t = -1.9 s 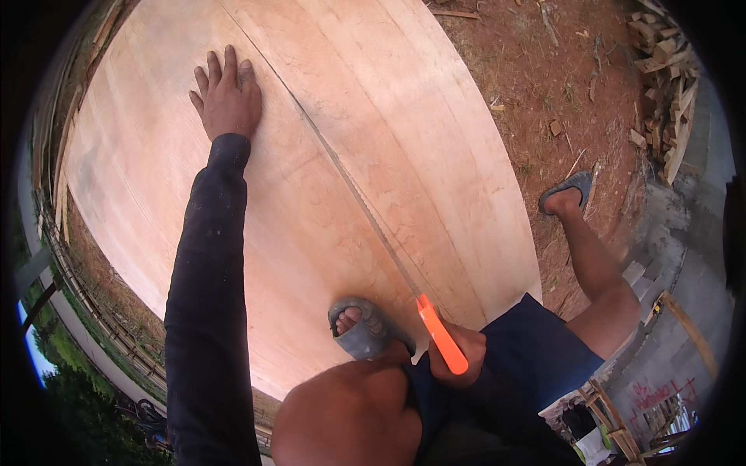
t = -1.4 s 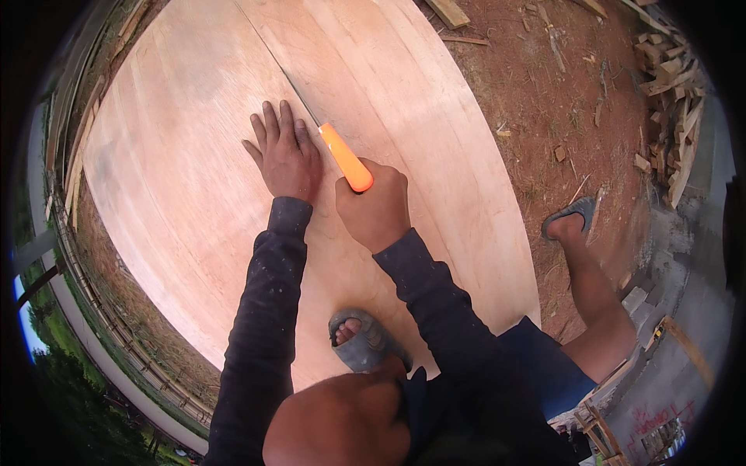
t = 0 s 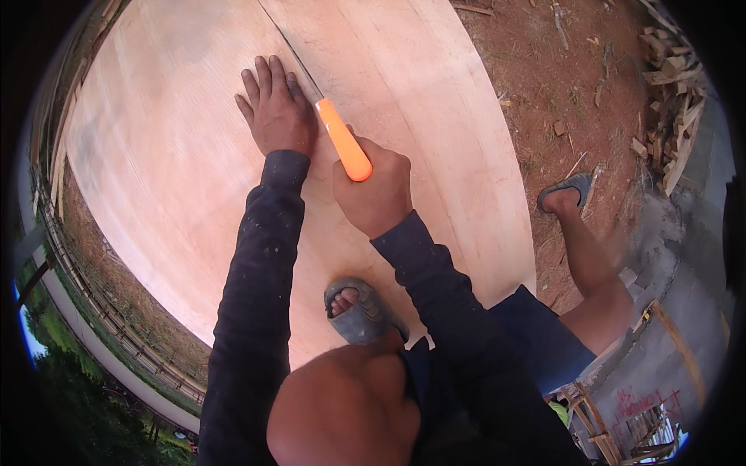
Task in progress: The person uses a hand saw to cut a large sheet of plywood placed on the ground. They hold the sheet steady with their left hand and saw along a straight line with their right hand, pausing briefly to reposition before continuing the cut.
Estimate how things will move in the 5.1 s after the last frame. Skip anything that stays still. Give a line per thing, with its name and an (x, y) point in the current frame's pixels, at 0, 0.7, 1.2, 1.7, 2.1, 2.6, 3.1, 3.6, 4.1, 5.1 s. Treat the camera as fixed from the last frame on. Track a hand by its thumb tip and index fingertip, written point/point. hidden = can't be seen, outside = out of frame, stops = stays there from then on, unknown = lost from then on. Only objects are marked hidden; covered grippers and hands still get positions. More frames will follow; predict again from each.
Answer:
hand saw with orange handle: (324, 107) (378, 201) (320, 106) (330, 91) (433, 295) (427, 295) (371, 186) (327, 105) (329, 105) (442, 312)
right hand: (345, 157)/(345, 150) (396, 246)/(390, 224) (348, 163)/(348, 160) (350, 141)/(362, 152) (443, 326)/(439, 309) (438, 321)/(432, 303) (388, 234)/(382, 214) (352, 157)/(354, 161) (350, 156)/(351, 155) (451, 341)/(447, 327)

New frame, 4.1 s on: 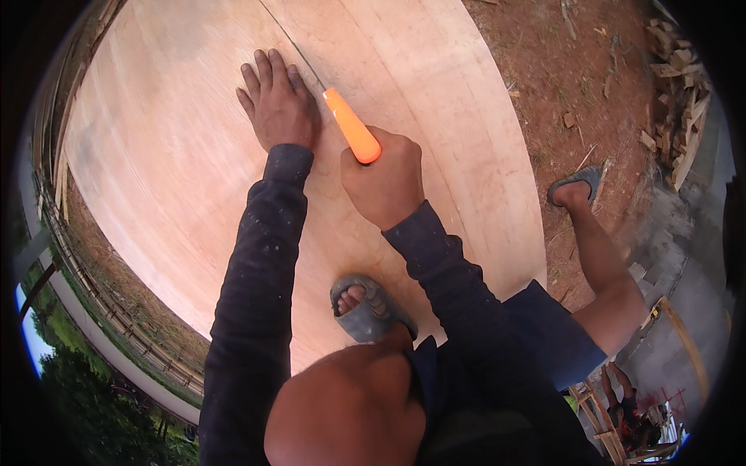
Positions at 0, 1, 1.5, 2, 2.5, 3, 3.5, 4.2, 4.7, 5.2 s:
hand saw with orange handle: (331, 96) (451, 309) (438, 286) (385, 182) (348, 123) (344, 129) (417, 245) (346, 134) (431, 265) (456, 322)
right hand: (354, 148)/(356, 146) (461, 339)/(457, 324) (449, 319)/(446, 304) (403, 232)/(401, 228) (371, 177)/(370, 171) (366, 182)/(366, 167) (431, 287)/(428, 266) (362, 191)/(367, 175) (444, 300)/(440, 280) (465, 346)/(461, 331)

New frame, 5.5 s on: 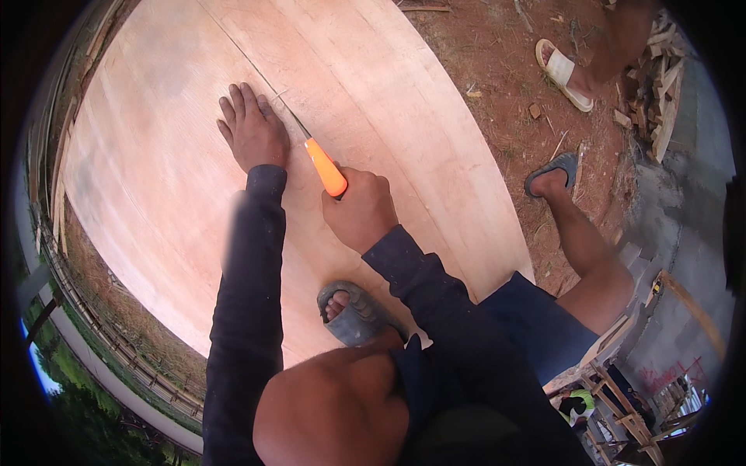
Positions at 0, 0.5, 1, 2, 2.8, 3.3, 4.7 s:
hand saw with orange handle: (311, 146) (331, 159) (390, 251) (438, 322) (365, 202) (373, 200) (391, 181)
right hand: (335, 187)/(336, 177) (356, 204)/(357, 198) (406, 286)/(403, 267) (447, 348)/(445, 330) (380, 237)/(379, 219) (390, 238)/(387, 225) (412, 211)/(405, 199)

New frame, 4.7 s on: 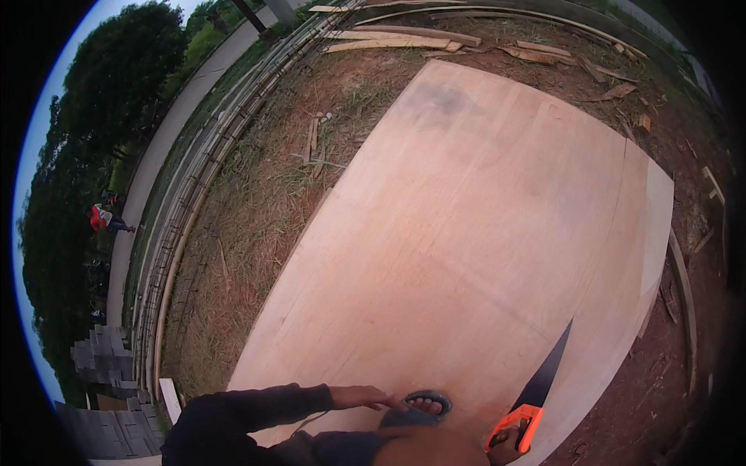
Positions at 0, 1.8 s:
left hand: (391, 392)/(403, 409) (370, 374)/(343, 339)
right hand: (515, 425)/(520, 416) (504, 420)/(501, 419)

